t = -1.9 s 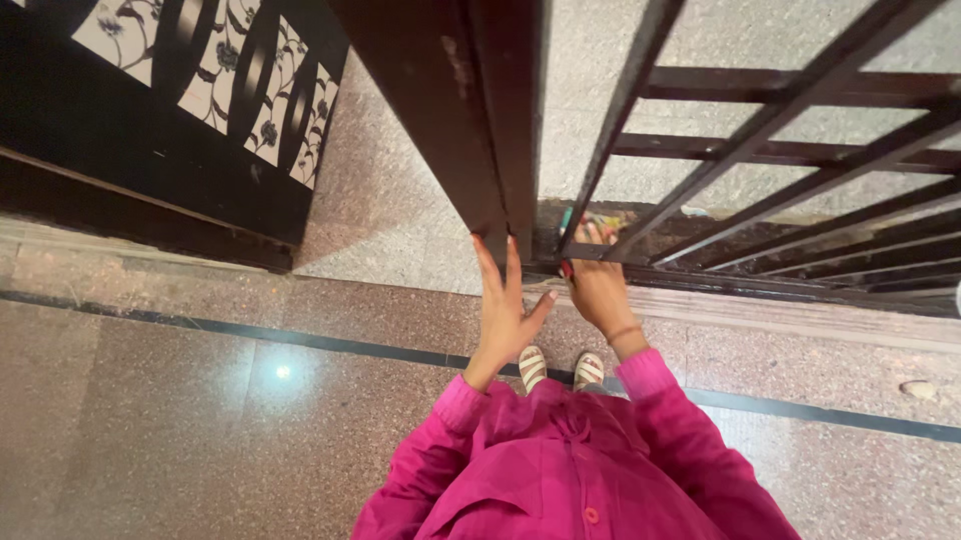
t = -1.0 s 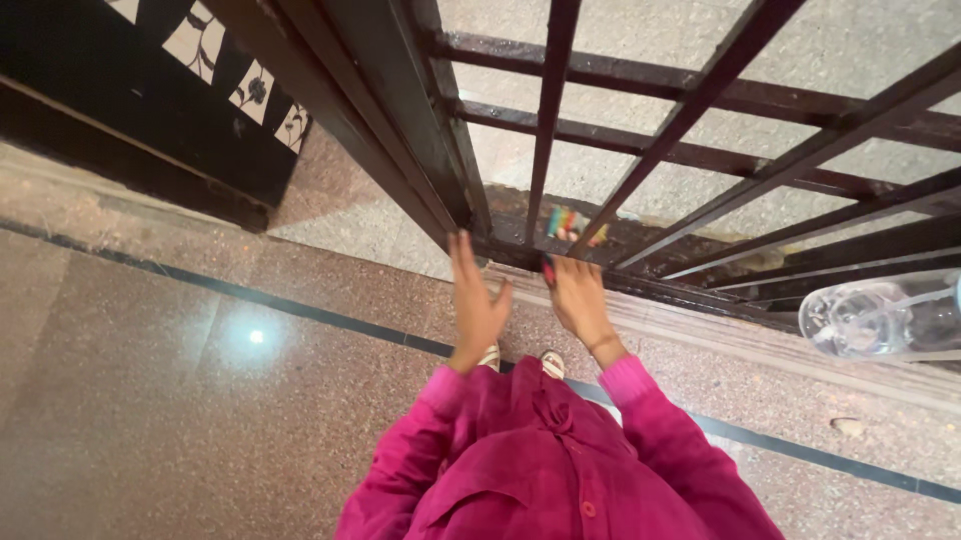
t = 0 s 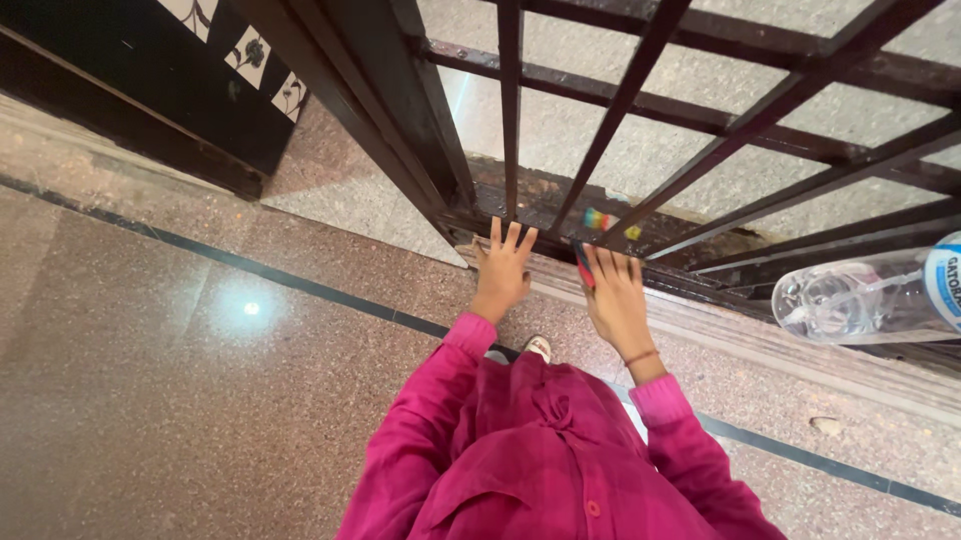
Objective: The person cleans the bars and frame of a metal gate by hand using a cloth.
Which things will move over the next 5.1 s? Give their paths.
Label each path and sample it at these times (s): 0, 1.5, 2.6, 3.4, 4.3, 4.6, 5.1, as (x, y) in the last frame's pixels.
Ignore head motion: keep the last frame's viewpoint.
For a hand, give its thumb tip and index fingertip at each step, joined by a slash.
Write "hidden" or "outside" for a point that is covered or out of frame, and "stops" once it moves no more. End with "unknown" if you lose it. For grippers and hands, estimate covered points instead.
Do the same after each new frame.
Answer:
multicolored patterned cloth: (602, 235) (675, 246) (699, 252) (708, 304) (726, 271) (722, 296) (723, 276)
right hand: (581, 285)/(586, 246) (639, 275)/(661, 254) (674, 274)/(697, 252) (698, 324)/(724, 299) (708, 285)/(717, 280) (708, 305)/(735, 275) (709, 292)/(720, 282)

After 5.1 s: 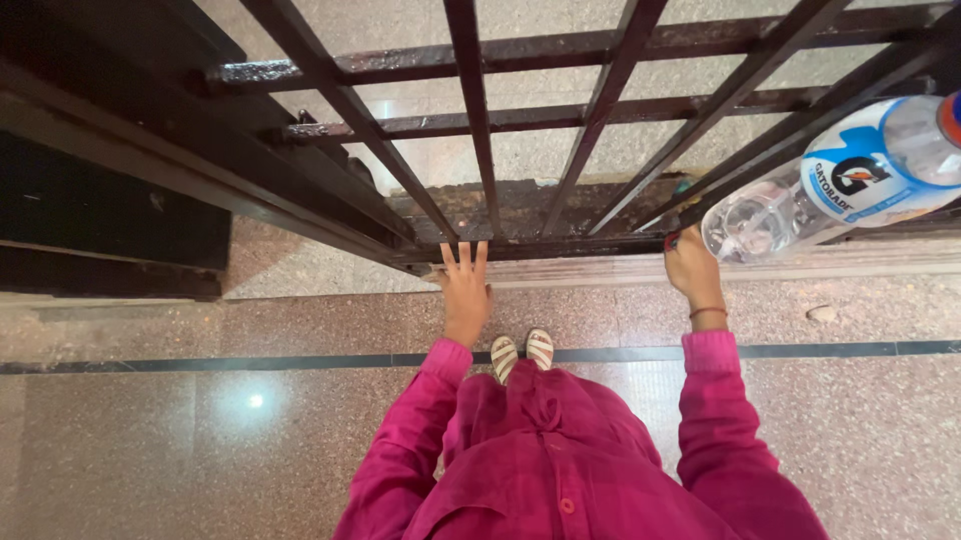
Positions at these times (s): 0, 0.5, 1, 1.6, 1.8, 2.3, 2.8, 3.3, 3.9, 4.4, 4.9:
multicolored patterned cloth: (677, 224) (678, 210) (680, 257) (675, 237) (658, 218) (662, 211) (662, 220) (621, 302) (619, 234) (613, 201) (612, 211)
right hand: (670, 243)/(676, 231) (674, 236)/(678, 235) (677, 281)/(672, 273) (645, 260)/(667, 227) (634, 246)/(651, 216) (638, 252)/(653, 207) (641, 235)/(650, 196) (654, 283)/(637, 278) (598, 253)/(608, 224) (602, 247)/(603, 209) (598, 238)/(603, 198)

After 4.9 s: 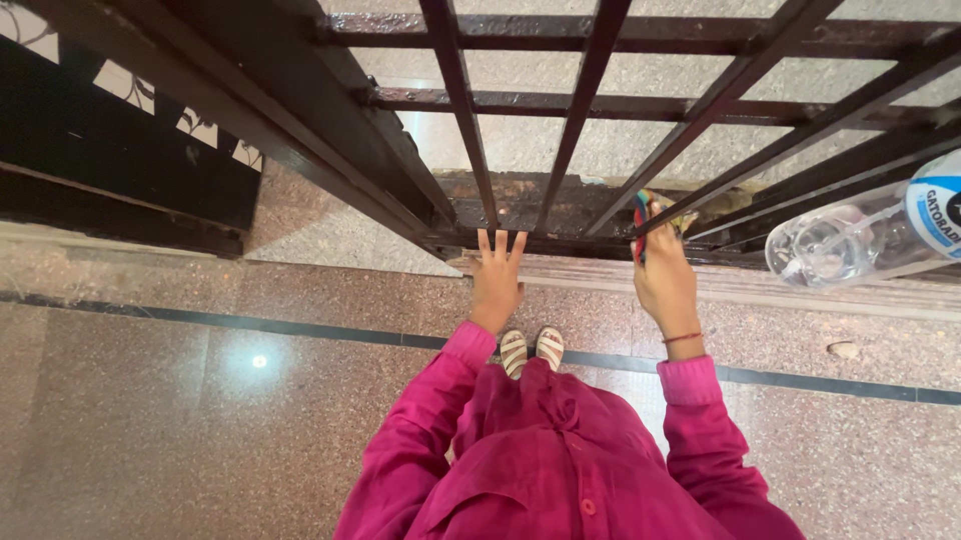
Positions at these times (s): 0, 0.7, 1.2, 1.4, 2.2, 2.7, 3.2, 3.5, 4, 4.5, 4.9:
multicolored patterned cloth: (656, 219) (617, 246) (605, 227) (601, 234) (594, 308) (630, 246) (551, 217) (561, 237) (557, 224) (560, 297) (478, 232)
left hand: (519, 284)/(522, 230) (518, 282)/(523, 236) (518, 274)/(527, 237) (523, 281)/(526, 228) (521, 282)/(530, 227) (527, 288)/(529, 224) (531, 284)/(528, 222) (535, 281)/(530, 223) (538, 277)/(529, 225) (519, 277)/(547, 280) (501, 240)/(493, 233)
right hand: (638, 245)/(649, 205) (602, 272)/(610, 240) (584, 273)/(599, 234) (584, 277)/(597, 239) (607, 293)/(600, 287) (600, 283)/(613, 250) (533, 251)/(546, 216) (545, 277)/(554, 243) (537, 260)/(551, 224) (582, 281)/(560, 276) (637, 255)/(632, 246)

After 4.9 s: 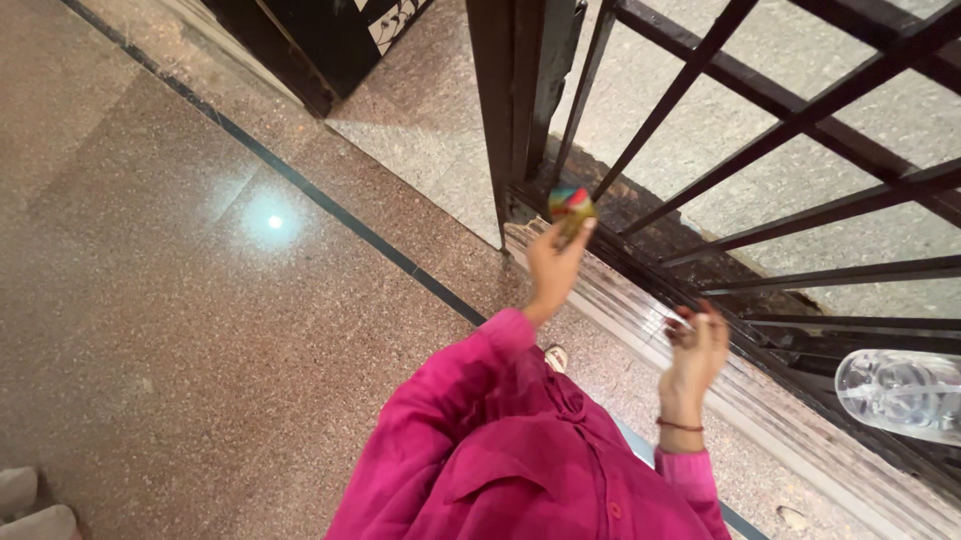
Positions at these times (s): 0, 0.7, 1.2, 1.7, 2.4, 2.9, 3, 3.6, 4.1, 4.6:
multicolored patterned cloth: (571, 212) (621, 196) (610, 220) (617, 213) (575, 201) (590, 184) (590, 185) (587, 187) (546, 258) (559, 230)
left hand: (589, 230)/(582, 220) (621, 219)/(637, 196) (602, 255)/(615, 230) (616, 243)/(633, 217) (593, 219)/(593, 188) (590, 216)/(605, 191) (591, 214)/(604, 189) (592, 213)/(593, 187) (522, 256)/(541, 250) (553, 227)/(565, 221)
right hand: (704, 314)/(703, 303) (808, 281)/(825, 273) (807, 291)/(824, 285) (804, 294)/(820, 290) (806, 298)/(823, 294) (810, 297)/(824, 295) (810, 297)/(824, 296) (811, 302)/(826, 300) (808, 301)/(819, 300) (802, 304)/(813, 305)

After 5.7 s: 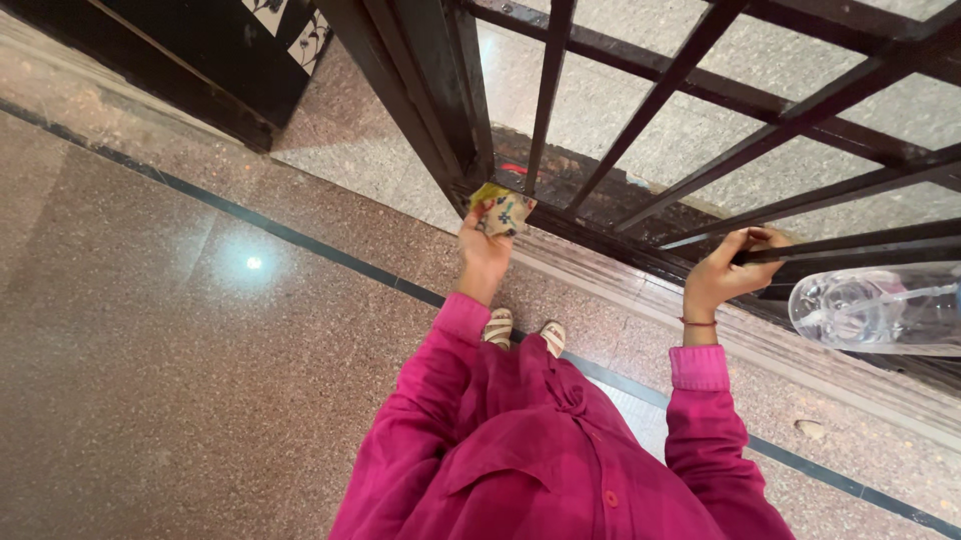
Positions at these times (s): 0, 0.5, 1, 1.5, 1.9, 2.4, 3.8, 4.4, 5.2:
multicolored patterned cloth: (502, 206) (632, 247) (699, 276) (596, 232) (521, 208) (673, 265) (602, 235) (561, 223) (512, 207)
left hand: (481, 206)/(491, 194) (610, 236)/(621, 237) (703, 265)/(718, 269) (569, 225)/(581, 223) (507, 208)/(518, 201) (664, 259)/(678, 261) (583, 237)/(600, 230) (701, 268)/(717, 275) (496, 213)/(509, 202)
right hand: (744, 231)/(754, 231) (784, 263)/(746, 233) (783, 260)/(747, 234) (784, 263)/(750, 234) (782, 260)/(748, 231) (778, 257)/(744, 231) (781, 260)/(750, 234) (778, 260)/(754, 238) (790, 265)/(763, 241)

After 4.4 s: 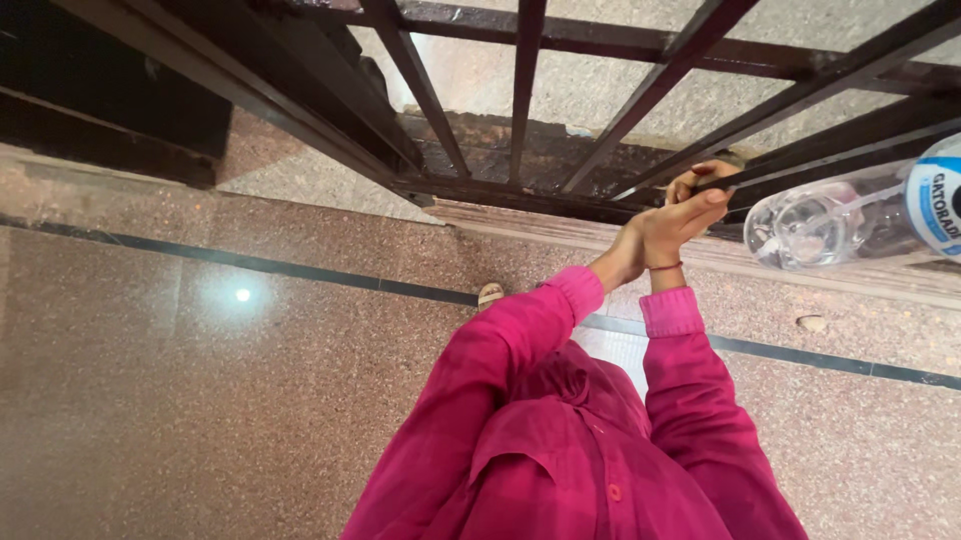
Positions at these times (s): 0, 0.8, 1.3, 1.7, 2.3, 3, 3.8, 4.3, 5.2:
multicolored patterned cloth: (512, 194) (458, 189) (612, 216) (395, 188) (362, 66) (419, 145) (412, 147) (362, 54) (361, 22)
left hand: (660, 209)/(678, 213) (443, 199)/(454, 184) (589, 218)/(605, 212) (420, 209)/(416, 189) (368, 79)/(383, 52) (411, 149)/(428, 144) (410, 169)/(423, 159) (410, 102)/(409, 71) (384, 67)/(393, 24)
right hand: (724, 191)/(699, 171) (737, 194)/(709, 173) (731, 188)/(706, 169) (738, 185)/(709, 165) (735, 181)/(707, 158) (735, 178)/(705, 157) (733, 179)/(707, 160) (734, 177)/(703, 163) (728, 171)/(702, 153)

